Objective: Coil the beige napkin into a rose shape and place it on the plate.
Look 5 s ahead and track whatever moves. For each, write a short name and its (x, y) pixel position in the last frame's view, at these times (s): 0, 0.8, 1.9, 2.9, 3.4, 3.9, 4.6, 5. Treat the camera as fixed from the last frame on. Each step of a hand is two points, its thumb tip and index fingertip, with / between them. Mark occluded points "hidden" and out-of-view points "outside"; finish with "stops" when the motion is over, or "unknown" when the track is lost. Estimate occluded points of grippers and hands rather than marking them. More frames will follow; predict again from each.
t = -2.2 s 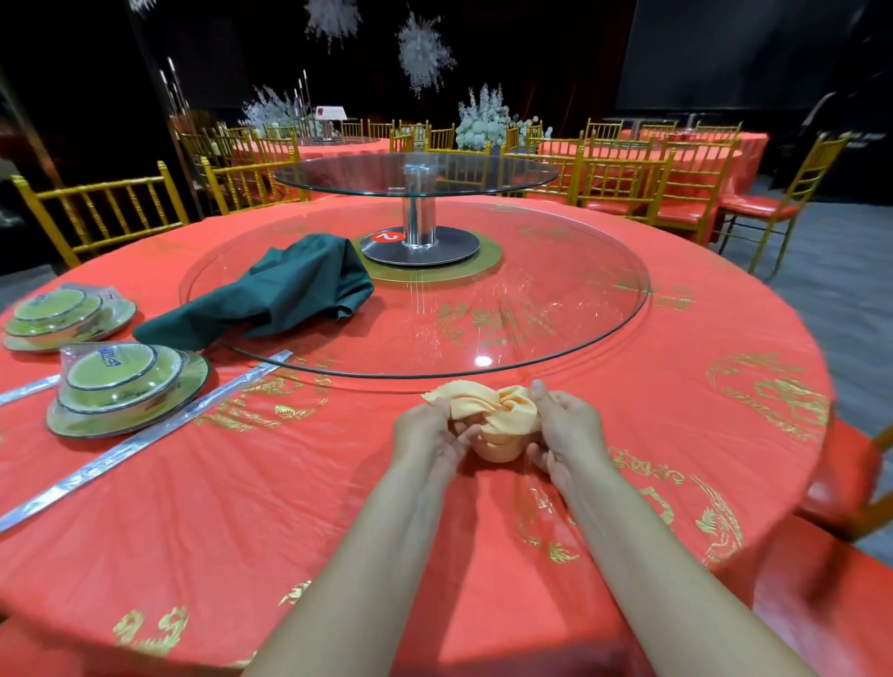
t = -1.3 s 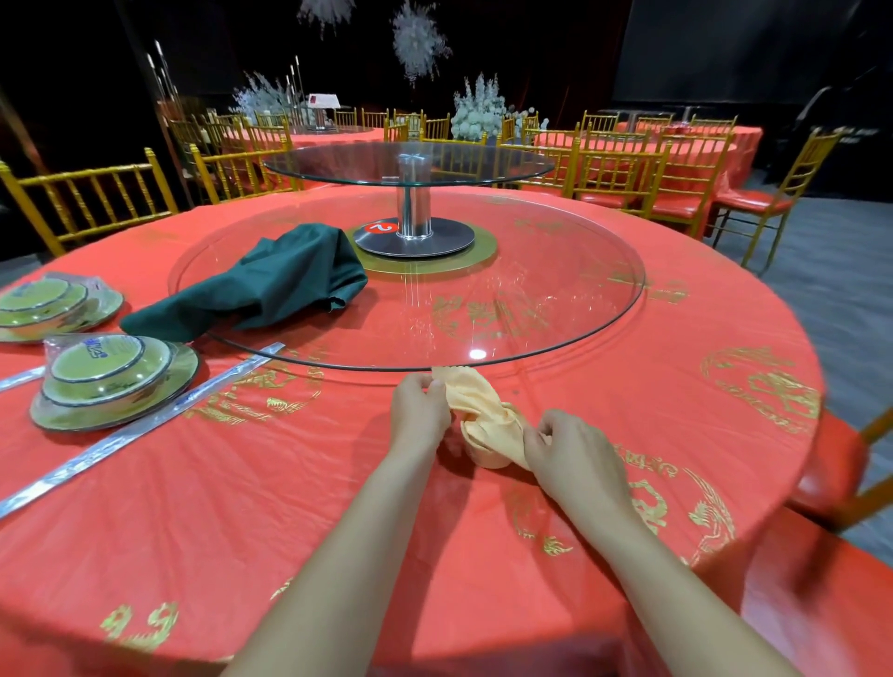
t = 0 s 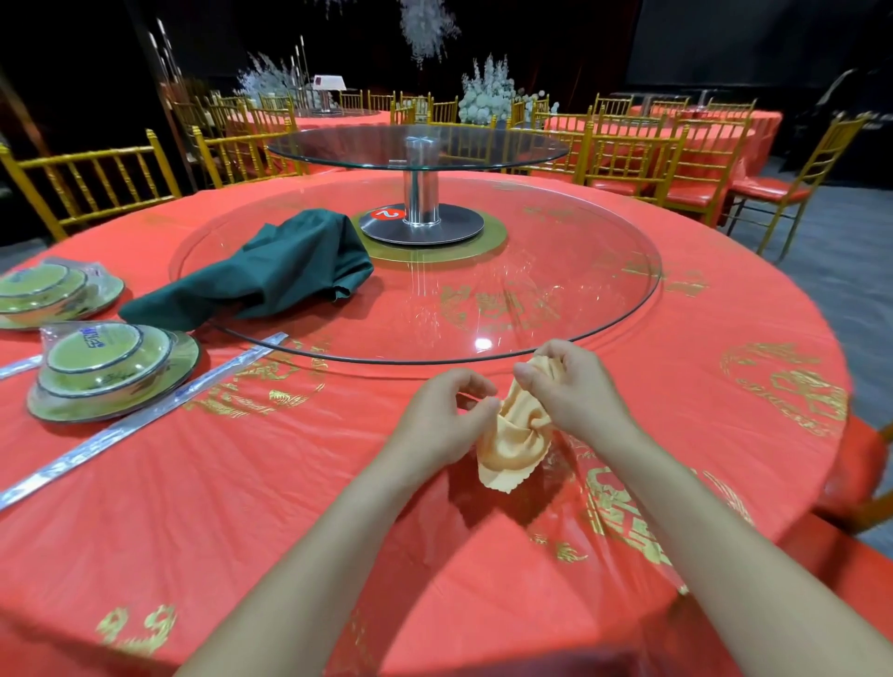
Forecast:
beige napkin: (516, 431) (501, 437) (488, 435) (502, 440) (505, 443) (508, 439) (504, 437) (521, 433)
left hand: (498, 399)/(495, 390) (475, 405)/(468, 415) (432, 403)/(436, 374) (535, 489)/(492, 374) (514, 476)/(481, 364) (528, 472)/(507, 387) (511, 479)/(496, 396) (518, 444)/(503, 409)
right hand: (515, 363)/(529, 375) (520, 380)/(534, 396) (508, 393)/(521, 413) (506, 387)/(529, 432) (494, 369)/(523, 412) (520, 372)/(521, 390) (513, 476)/(529, 479) (532, 355)/(555, 400)

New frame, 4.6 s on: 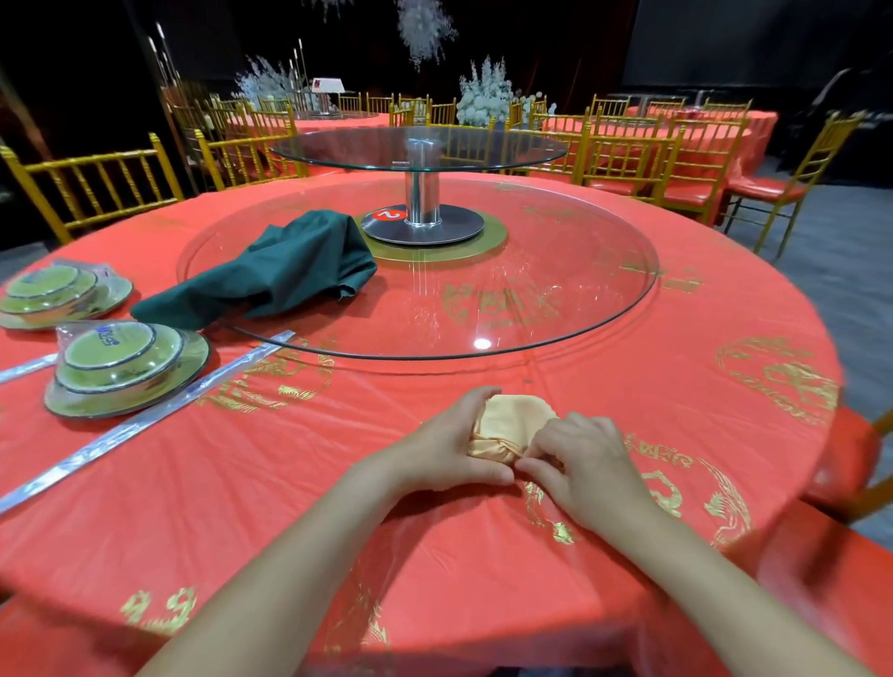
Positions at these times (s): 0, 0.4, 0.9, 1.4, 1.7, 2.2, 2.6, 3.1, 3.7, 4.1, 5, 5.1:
beige napkin: (508, 427) (524, 423) (498, 432) (494, 439) (494, 435) (488, 440) (486, 427) (491, 437) (496, 419) (485, 417) (459, 421) (459, 422)
left hand: (515, 467)/(500, 389) (522, 432)/(506, 400) (519, 432)/(509, 398) (508, 465)/(478, 397) (509, 468)/(474, 386) (514, 478)/(486, 382) (496, 473)/(475, 390) (481, 471)/(499, 407) (467, 403)/(453, 423) (424, 410)/(419, 422) (405, 407)/(401, 432) (404, 405)/(399, 425)
right hand: (517, 465)/(533, 468) (534, 347)/(557, 390) (500, 375)/(515, 392) (510, 382)/(521, 396) (510, 382)/(521, 401) (482, 393)/(488, 361) (472, 450)/(487, 393) (495, 475)/(494, 388) (495, 402)/(513, 428) (498, 404)/(516, 369) (445, 437)/(445, 408) (443, 436)/(444, 407)

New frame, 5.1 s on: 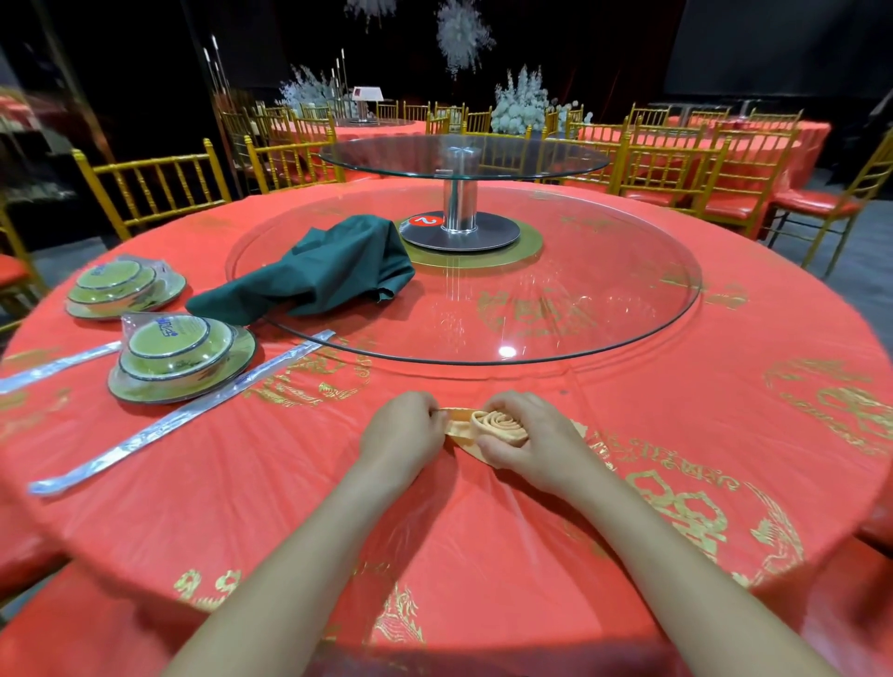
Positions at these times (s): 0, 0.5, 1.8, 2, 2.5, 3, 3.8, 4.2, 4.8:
beige napkin: (494, 429) (480, 426) (529, 437) (518, 424) (542, 402) (532, 413) (558, 420) stops
left hand: (440, 409)/(434, 428) (442, 411)/(430, 428) (511, 452)/(526, 428) (486, 443)/(516, 429) (552, 415)/(531, 390) (513, 426)/(528, 388) (558, 409)/(545, 398) (556, 403)/(550, 381) (554, 405)/(550, 383)
right hand: (478, 442)/(479, 413) (483, 447)/(458, 406) (568, 428)/(594, 440) (513, 384)/(519, 365) (568, 415)/(565, 433) (567, 404)/(575, 422) (555, 391)/(560, 401) (564, 395)/(569, 389) (583, 433)/(586, 441)

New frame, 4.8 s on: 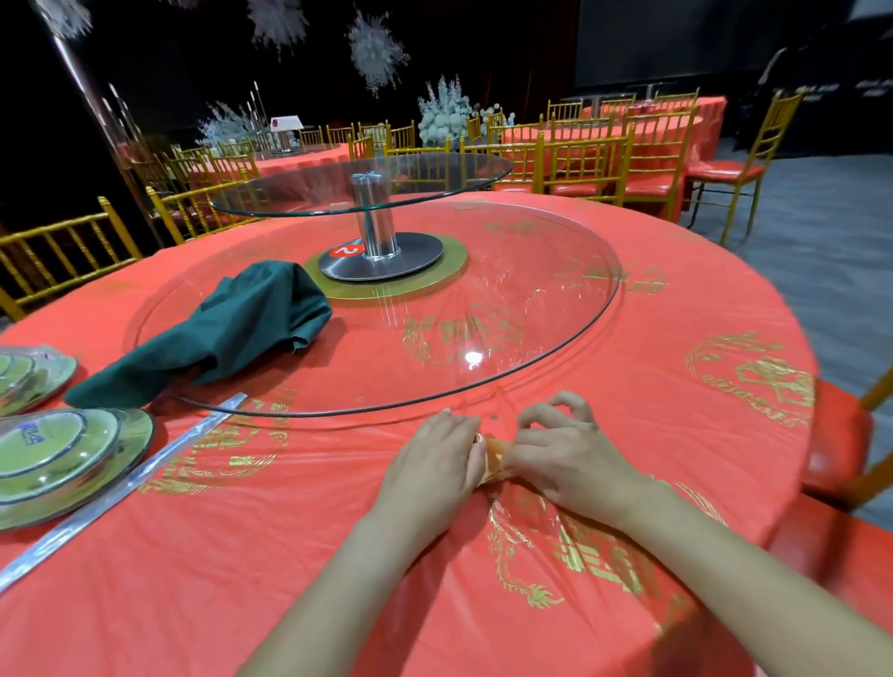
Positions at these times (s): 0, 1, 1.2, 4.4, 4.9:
beige napkin: (490, 456) (494, 460) (467, 458) (276, 286) (8, 281)
left hand: (480, 437)/(476, 412) (484, 439)/(482, 406) (447, 395)/(446, 370) (272, 302)/(283, 312) (7, 300)/(26, 293)
right hand: (513, 463)/(517, 470) (488, 425)/(512, 435) (491, 425)/(534, 443) (283, 271)/(270, 276) (23, 286)/(35, 310)

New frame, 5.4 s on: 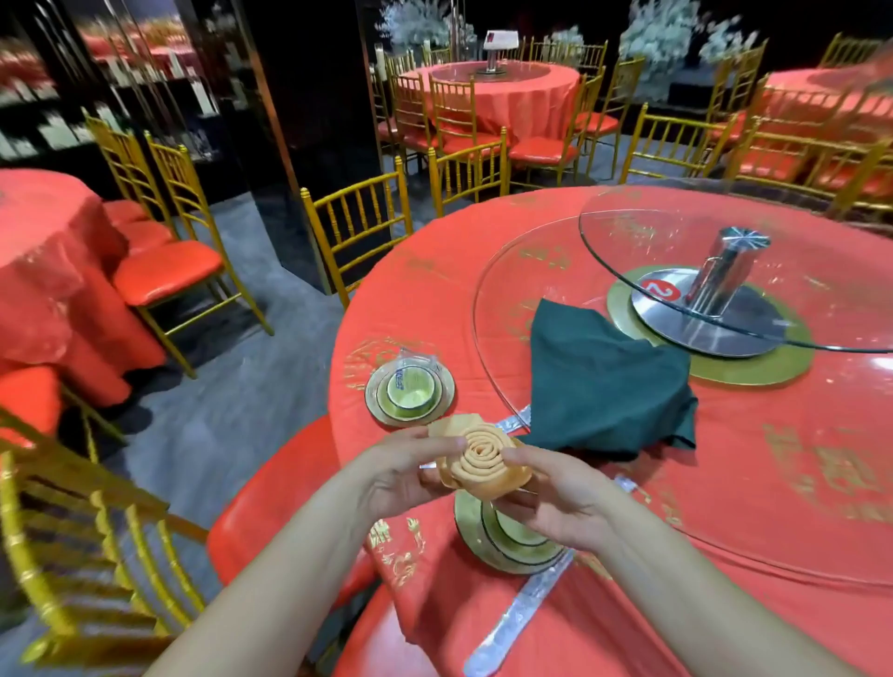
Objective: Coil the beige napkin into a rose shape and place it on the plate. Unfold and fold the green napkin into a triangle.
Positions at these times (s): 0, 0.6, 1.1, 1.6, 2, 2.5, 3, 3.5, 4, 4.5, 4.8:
beige napkin: (481, 456) (422, 363) (393, 320) (400, 339) (401, 332) stops
left hand: (470, 446)/(475, 435) (416, 355)/(419, 355) (390, 315)/(392, 317) (395, 329)/(391, 331) (394, 325)/(389, 324) (377, 316)/(371, 326) (396, 333)/(395, 330) (504, 402)/(504, 399) (548, 424)/(552, 423) (623, 409)/(606, 397) (642, 430)/(621, 409)
right hand: (493, 459)/(486, 457) (432, 365)/(435, 368) (400, 319)/(405, 323) (404, 336)/(421, 345) (402, 338)/(416, 344) (406, 319)/(422, 335) (481, 347)/(480, 363) (561, 419)/(560, 427) (645, 482)/(640, 490) (697, 445)/(702, 433) (679, 445)/(686, 421)

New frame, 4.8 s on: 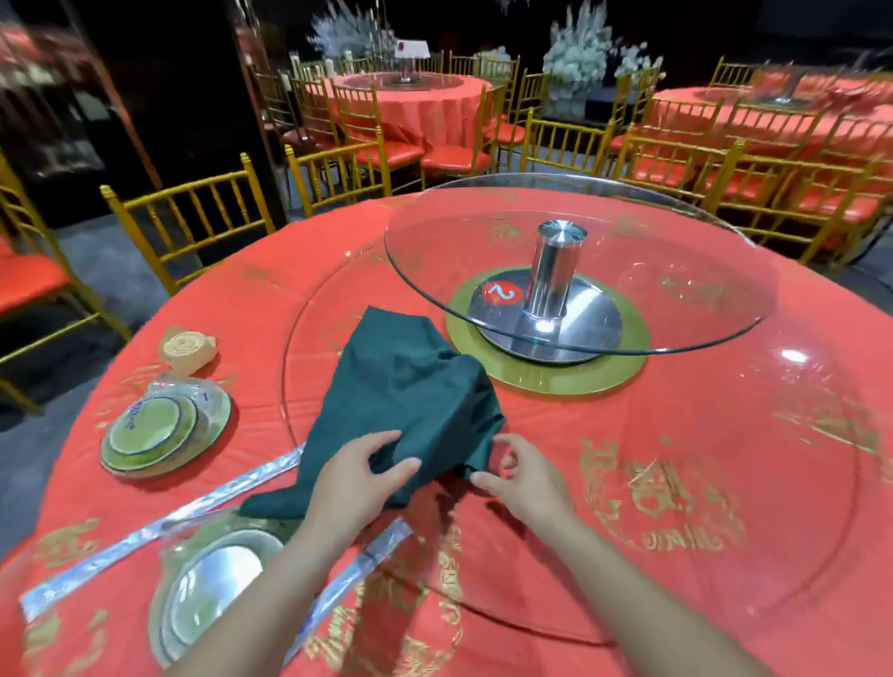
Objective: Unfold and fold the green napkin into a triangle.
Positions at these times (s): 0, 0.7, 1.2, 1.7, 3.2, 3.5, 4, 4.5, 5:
dark green napkin: (400, 402) (486, 465) (558, 521) (534, 532) (535, 542) (534, 554) (588, 582) (569, 575) (619, 609)
left hand: (414, 461)/(399, 435) (472, 580)/(433, 519) outside/(505, 632) (537, 606)/(500, 540) (524, 586)/(467, 509) outside (647, 673)/outside outside outside/(566, 595)
right hand: (472, 474)/(490, 442) (645, 560)/(638, 558) (851, 569)/(836, 569) (824, 494)/(815, 487) (810, 519)/(827, 487) (781, 670)/(797, 618) outside (789, 623)/(777, 608) (886, 670)/outside

